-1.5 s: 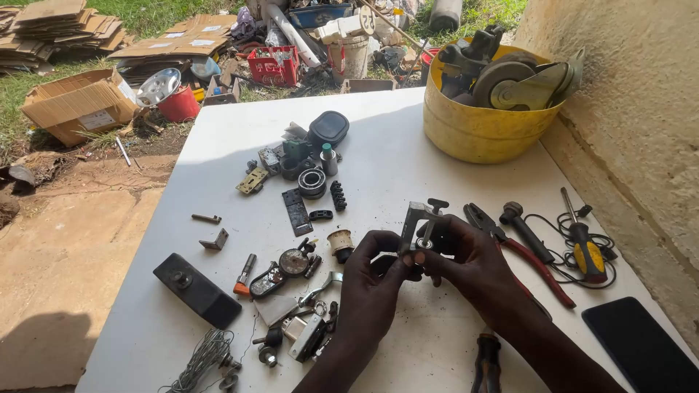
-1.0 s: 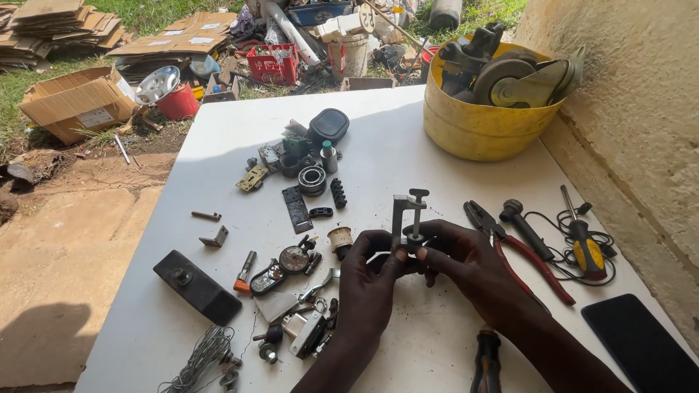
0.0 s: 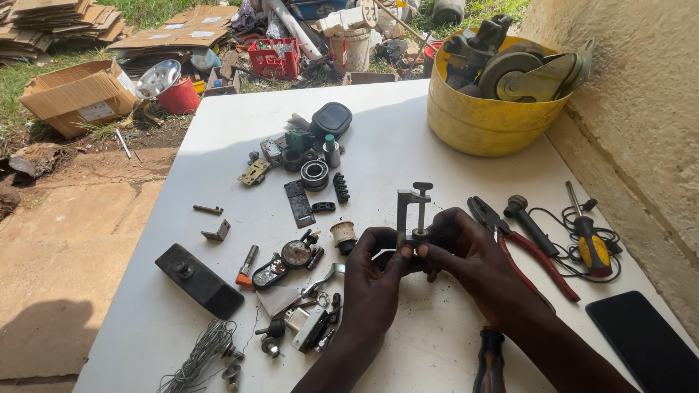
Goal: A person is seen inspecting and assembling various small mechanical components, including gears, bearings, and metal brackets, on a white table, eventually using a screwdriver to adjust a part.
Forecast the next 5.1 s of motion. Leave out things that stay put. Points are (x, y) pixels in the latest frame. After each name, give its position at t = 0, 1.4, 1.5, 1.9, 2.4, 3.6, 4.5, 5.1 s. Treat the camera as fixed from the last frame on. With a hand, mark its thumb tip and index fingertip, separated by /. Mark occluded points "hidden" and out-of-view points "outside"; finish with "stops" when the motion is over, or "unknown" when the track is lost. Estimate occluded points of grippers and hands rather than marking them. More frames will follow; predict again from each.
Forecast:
small metal screw clamp: (412, 215) (427, 229) (424, 229) (419, 230) stops
left hand: (410, 245)/(407, 244) (400, 239)/(404, 237) (400, 239)/(405, 237) (402, 242)/(409, 241) (412, 244)/(412, 255) stops
right hand: (416, 251)/(429, 239) (453, 213)/(455, 227) (453, 214)/(454, 229) (447, 220)/(446, 225) (447, 212)/(447, 233) (443, 217)/(449, 237) (449, 220)/(440, 222) (462, 218)/(445, 203)

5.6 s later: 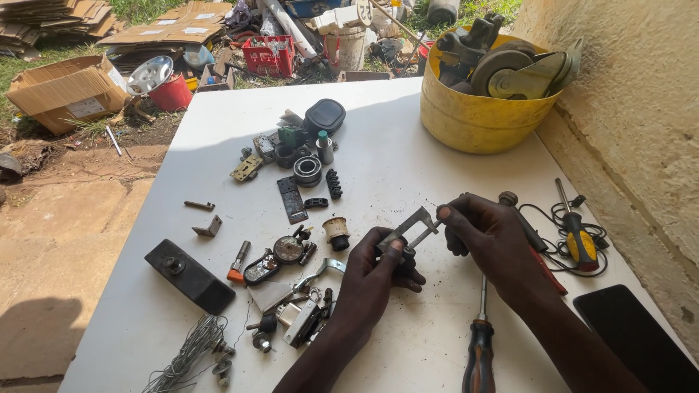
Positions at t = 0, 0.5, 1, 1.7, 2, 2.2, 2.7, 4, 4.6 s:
left hand: (399, 238)/(406, 249) (399, 241)/(408, 251) (396, 238)/(403, 249) (401, 238)/(406, 233) (403, 241)/(410, 229) (405, 241)/(412, 229) (394, 241)/(403, 238) (411, 249)/(415, 243) (412, 256)/(410, 228)
right hand: (440, 211)/(437, 226) (435, 221)/(434, 226) (443, 218)/(433, 202) (416, 240)/(410, 230) (410, 250)/(406, 238) (411, 248)/(412, 240) (446, 201)/(452, 230) (440, 209)/(452, 238) (438, 214)/(436, 220)

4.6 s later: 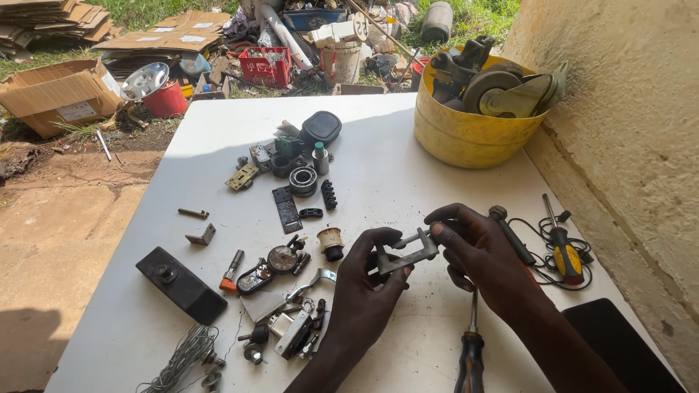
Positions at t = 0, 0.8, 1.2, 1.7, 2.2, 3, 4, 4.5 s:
small metal screw clamp: (407, 252) (522, 76) (520, 89) hidden hidden hidden hidden hidden
round rusty dial mechanism with black oval plate: (272, 266) (272, 266) (272, 266) (272, 266) (272, 266) (272, 266) (279, 254) (297, 199)
left hand: (404, 268)/(403, 240) (409, 269)/(412, 235) (407, 268)/(411, 237) (412, 270)/(417, 240) (416, 272)/(422, 246) (421, 283)/(424, 265) (450, 347)/(440, 345) (453, 340)/(444, 345)
right hand: (431, 228)/(429, 233) (526, 81)/(530, 73) (521, 97)/(510, 101) (462, 180)/(444, 176) (475, 112)/(464, 100) (446, 137)/(432, 119) (286, 261)/(273, 251) (308, 195)/(290, 197)

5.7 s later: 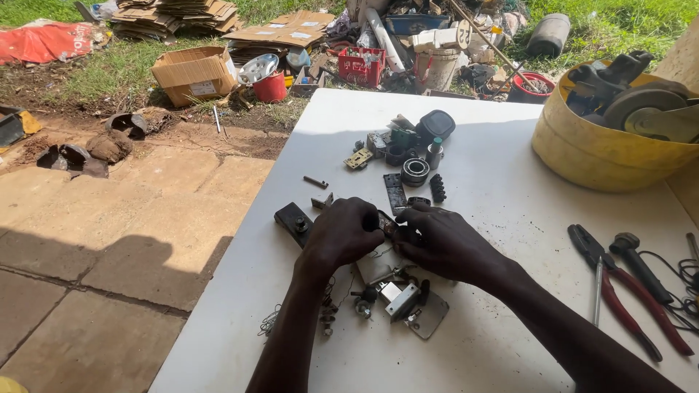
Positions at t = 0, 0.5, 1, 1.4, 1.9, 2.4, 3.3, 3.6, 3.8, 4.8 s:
short silver bolt with nut: (364, 309) (364, 309) (364, 309) (364, 309) hidden hidden (503, 253) (498, 249) (506, 252) (513, 263)
left hand: (380, 237)/(377, 232) (390, 226)/(386, 227) (363, 200)/(361, 206) (340, 176)/(343, 181) (329, 174)/(337, 178) (335, 175)/(342, 177) (493, 256)/(495, 259) (486, 256)/(485, 251) (497, 260)/(509, 247) (500, 272)/(509, 269)
right hand: (399, 248)/(395, 228) (408, 242)/(400, 228) (371, 323)/(370, 318) (365, 323)/(376, 317) (355, 322)/(378, 334) (354, 323)/(370, 319) (505, 245)/(496, 261) (499, 272)/(492, 265) (501, 274)/(500, 273) (525, 279)/(519, 265)

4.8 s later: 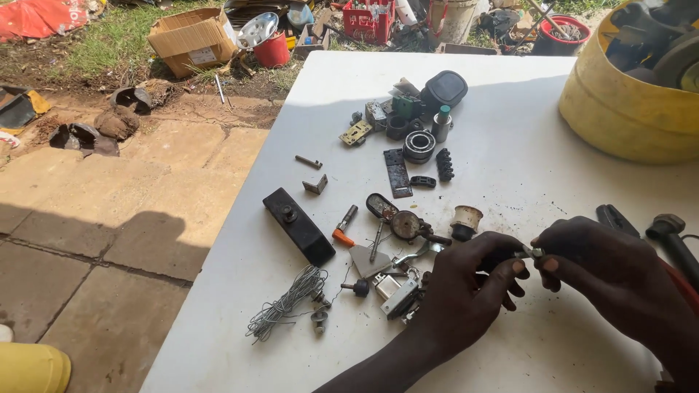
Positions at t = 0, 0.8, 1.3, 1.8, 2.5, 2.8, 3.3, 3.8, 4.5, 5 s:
short silver bolt with nut: (531, 253) (515, 245) (516, 251) (515, 255) (517, 260) (516, 257) (514, 262) (521, 251) hidden hidden
bundle of grey wire: (288, 300) (288, 300) (288, 300) (288, 300) (288, 300) (288, 300) (288, 300) (288, 300) (288, 300) (265, 323)
left hand: (515, 262)/(526, 258) (502, 254)/(507, 256) (503, 260)/(503, 263) (509, 264)/(504, 266) (513, 268)/(508, 274) (510, 267)/(510, 265) (507, 273)/(508, 267) (507, 269)/(512, 256) (516, 270)/(506, 270) (524, 271)/(521, 264)
right hand: (544, 266)/(538, 250) (536, 252)/(533, 256) (528, 248)/(541, 282) (531, 249)/(533, 275) (528, 253)/(542, 283) (530, 253)/(540, 277) (531, 251)/(541, 273) (536, 245)/(531, 251) (539, 238)/(532, 214) (290, 328)/(276, 311)

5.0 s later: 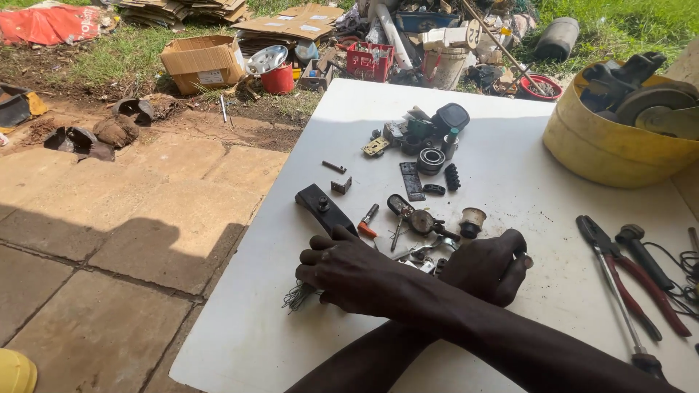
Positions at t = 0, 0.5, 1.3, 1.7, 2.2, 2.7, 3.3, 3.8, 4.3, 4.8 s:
bundle of grey wire: (304, 290) (397, 179) (453, 204) (445, 233) (478, 244) (478, 244) (478, 244) (478, 244) (478, 244) hidden
thin bent strand of wire: (358, 272) (358, 272) (358, 272) (358, 272) (351, 277) (387, 216) (527, 170) (600, 186) (562, 180) (515, 203)
left hand: (523, 257)/(519, 254) (516, 271)/(510, 269) (527, 290)/(536, 293) (530, 299)/(527, 301) (535, 299)/(547, 295) (521, 293)/(528, 295) (542, 279)/(546, 261) (514, 217)/(499, 205) (513, 215)/(527, 216) (527, 219)/(546, 230)
right hand: (324, 297)/(312, 282) (396, 184)/(382, 174) (444, 222)/(455, 210) (437, 249)/(431, 227) (379, 260)/(365, 275) (389, 222)/(385, 229) (527, 172)/(515, 176) (613, 194)/(601, 195) (611, 183)/(603, 178) (542, 222)/(528, 208)

